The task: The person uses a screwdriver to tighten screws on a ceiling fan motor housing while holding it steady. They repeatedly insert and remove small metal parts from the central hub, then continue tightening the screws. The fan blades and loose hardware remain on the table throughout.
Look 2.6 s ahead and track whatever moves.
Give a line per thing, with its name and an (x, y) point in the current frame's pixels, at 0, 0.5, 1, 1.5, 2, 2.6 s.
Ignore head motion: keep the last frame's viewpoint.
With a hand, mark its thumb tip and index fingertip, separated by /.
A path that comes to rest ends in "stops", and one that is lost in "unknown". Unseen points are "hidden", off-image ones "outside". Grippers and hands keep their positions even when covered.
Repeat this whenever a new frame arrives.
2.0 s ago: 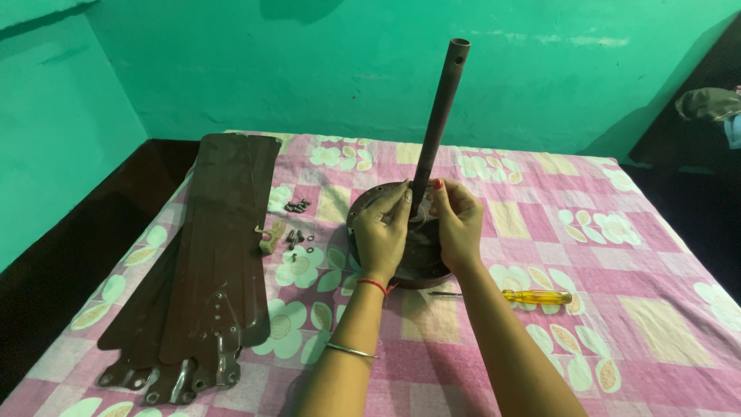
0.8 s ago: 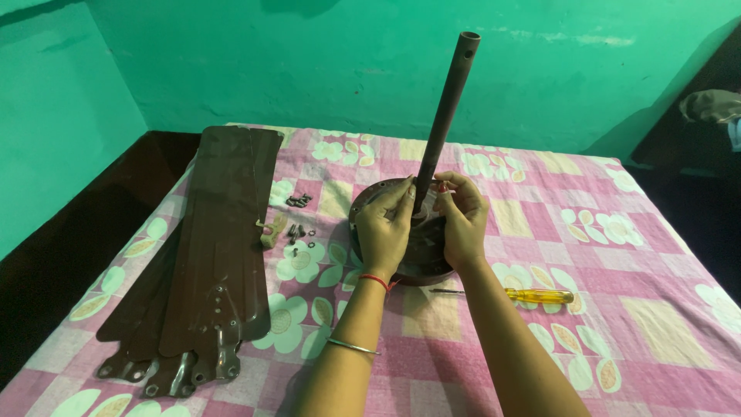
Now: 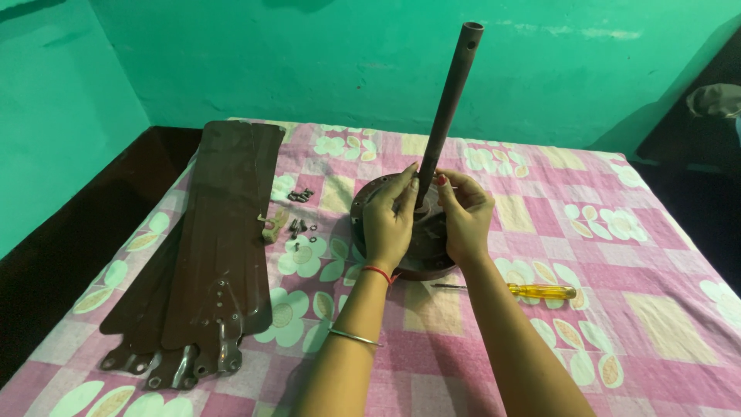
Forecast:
small metal nut: (439, 177) (437, 177) (433, 191) (438, 199) hidden hidden
metal bolt: (417, 175) (411, 177) (390, 179) (394, 196) (304, 235) hidden
left hand: (416, 184)/(416, 163) (405, 179)/(408, 170) (387, 181)/(393, 174) (396, 195)/(392, 189) (308, 235)/(304, 230) (287, 254)/(273, 212)
right hand: (440, 181)/(436, 173) (435, 183)/(434, 172) (432, 189)/(428, 177) (440, 199)/(436, 189) (403, 239)/(385, 220) (328, 242)/(321, 234)

